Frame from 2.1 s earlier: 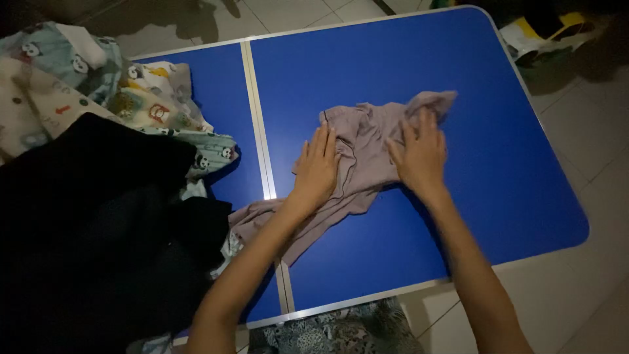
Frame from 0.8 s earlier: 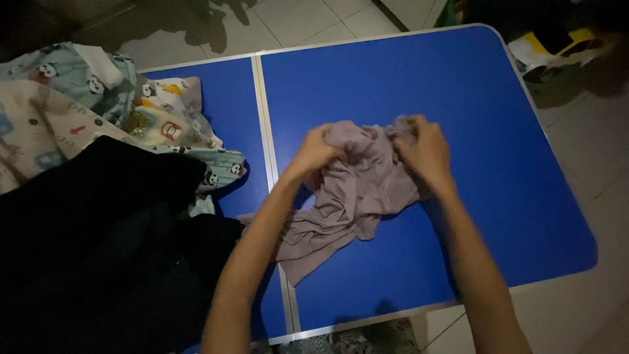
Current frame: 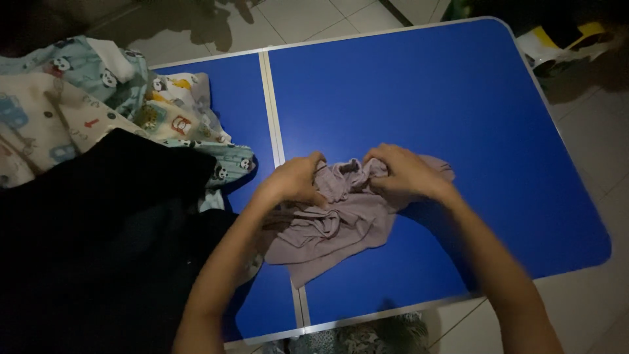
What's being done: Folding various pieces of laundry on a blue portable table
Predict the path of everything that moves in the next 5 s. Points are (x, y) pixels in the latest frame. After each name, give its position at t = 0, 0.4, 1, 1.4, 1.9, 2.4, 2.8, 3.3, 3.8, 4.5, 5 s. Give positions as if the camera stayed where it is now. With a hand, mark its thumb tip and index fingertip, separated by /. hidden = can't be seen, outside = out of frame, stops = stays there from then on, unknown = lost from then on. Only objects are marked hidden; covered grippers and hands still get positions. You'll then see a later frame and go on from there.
mauve shorts with black piping: (344, 211) (330, 207) (306, 210) (302, 202) (335, 174) (467, 70) (394, 130) (369, 149) (347, 161) (351, 168) (356, 156)
left hand: (323, 212)/(322, 160) (312, 205)/(305, 162) (284, 202)/(277, 163) (287, 172)/(276, 144) (271, 120)/(267, 104) (372, 24)/outside (270, 67)/(288, 72) (290, 123)/(289, 110) (314, 205)/(287, 155) (262, 131)/(251, 115) (271, 90)/(268, 79)
right hand: (372, 184)/(365, 166) (353, 176)/(346, 157) (321, 173)/(316, 154) (336, 187)/(326, 142) (416, 120)/(415, 104) (549, 96)/(552, 81) (378, 195)/(372, 175) (316, 242)/(302, 231) (361, 205)/(373, 162) (386, 65)/(378, 45) (408, 42)/(422, 16)

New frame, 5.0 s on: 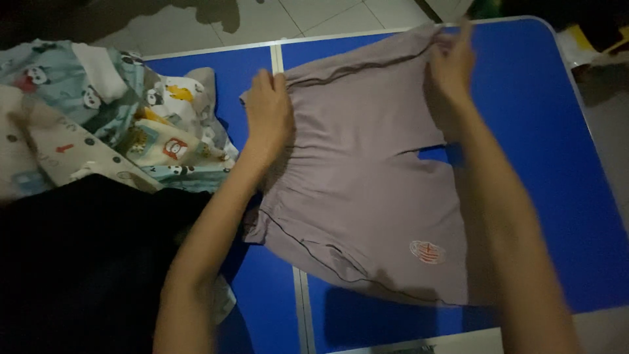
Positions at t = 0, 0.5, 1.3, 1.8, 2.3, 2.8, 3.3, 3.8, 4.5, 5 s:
mauve shorts with black piping: (369, 172) (371, 159) (371, 167) (373, 166) (357, 180) (349, 170) (356, 143) (348, 138) (350, 134) (351, 125)
left hand: (278, 96)/(276, 83) (318, 143)/(286, 102) (270, 269)/(286, 234) (265, 244)/(274, 225) (265, 291)/(280, 271) (257, 260)/(266, 245) (264, 168)/(233, 137) (255, 157)/(236, 137) (248, 149)/(239, 134) (292, 203)/(293, 169)
right hand: (437, 45)/(457, 17) (432, 92)/(456, 60) (402, 237)/(402, 225) (403, 258)/(389, 236) (514, 239)/(510, 233) (478, 218)/(480, 218) (424, 74)/(425, 72) (427, 64)/(434, 60) (438, 54)/(448, 41) (467, 130)/(469, 128)

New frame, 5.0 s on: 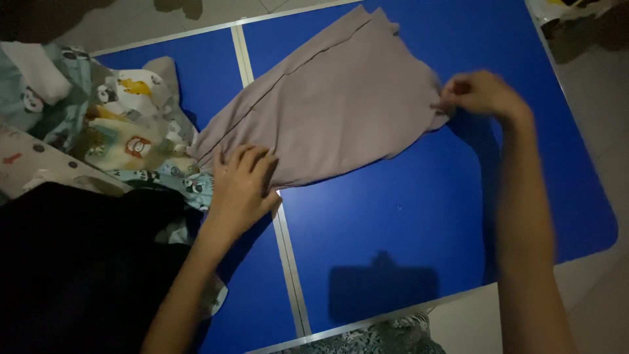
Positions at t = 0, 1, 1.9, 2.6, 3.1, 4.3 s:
mauve shorts with black piping: (329, 108) (363, 123) (345, 132) (377, 181) (371, 163) (356, 143)
left hand: (276, 193)/(273, 158) (303, 218)/(303, 187) (262, 154)/(217, 125) (262, 175)/(266, 160) (259, 164)/(248, 158) (256, 157)/(212, 127)
right hand: (446, 103)/(448, 102) (385, 53)/(378, 36) (416, 44)/(430, 41) (481, 69)/(490, 81) (455, 72)/(463, 63) (444, 53)/(452, 48)

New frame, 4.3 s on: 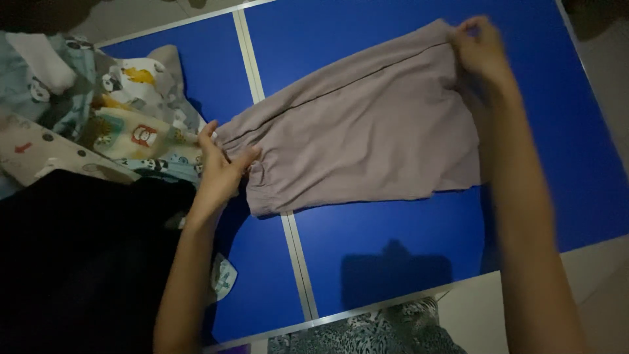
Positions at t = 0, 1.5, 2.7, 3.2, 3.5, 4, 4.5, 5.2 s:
mauve shorts with black piping: (359, 133) (370, 145) (364, 159) (376, 195) (371, 158) (378, 156) (363, 147) (364, 139)
left hand: (257, 149)/(214, 120) (271, 194)/(213, 123) (264, 168)/(247, 149) (262, 212)/(270, 198) (266, 171)/(257, 159) (269, 170)/(258, 143) (271, 163)/(253, 155) (262, 152)/(251, 134)
right hand: (449, 36)/(458, 30) (479, 148)/(491, 125) (441, 72)/(446, 62) (437, 124)/(432, 127) (455, 62)/(450, 59) (491, 122)/(489, 123) (434, 55)/(436, 50) (424, 123)/(425, 108)

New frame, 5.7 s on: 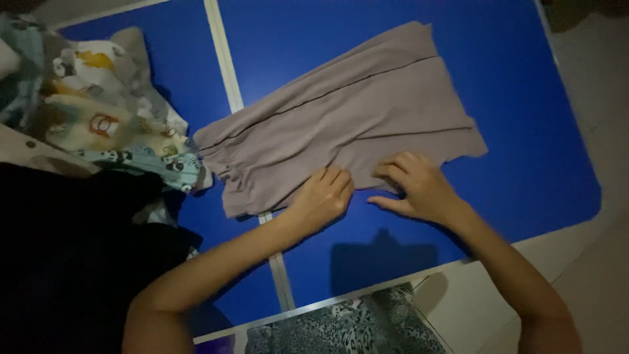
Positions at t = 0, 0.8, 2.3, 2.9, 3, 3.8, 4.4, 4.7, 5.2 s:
mauve shorts with black piping: (349, 128) (336, 136) (341, 137) (329, 144) (329, 156) (321, 172) (324, 156) (334, 155) (331, 146)
left hand: (345, 196)/(346, 182) (343, 182)/(323, 143) (266, 161)/(241, 157) (262, 197)/(244, 195) (278, 220)/(254, 208) (375, 128)/(365, 93) (309, 115)/(289, 112) (301, 136)/(281, 138) (285, 148)/(272, 150)
right hand: (373, 202)/(377, 174) (447, 95)/(449, 93) (412, 52)/(412, 42) (406, 35)/(396, 23) (416, 42)/(409, 37) (381, 82)/(365, 74) (376, 45)/(373, 36) (335, 32)/(345, 17) unknown

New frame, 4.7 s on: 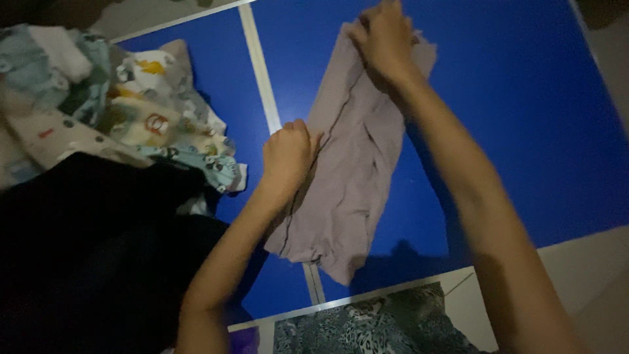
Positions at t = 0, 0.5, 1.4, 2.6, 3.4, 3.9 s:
mauve shorts with black piping: (352, 152) (349, 143) (360, 159) (356, 127) (352, 122) (357, 122)
left hand: (320, 134)/(300, 137) (304, 146)/(292, 149) (340, 214)/(337, 189) (324, 169)/(305, 141) (320, 197)/(303, 193) (320, 177)/(298, 165)

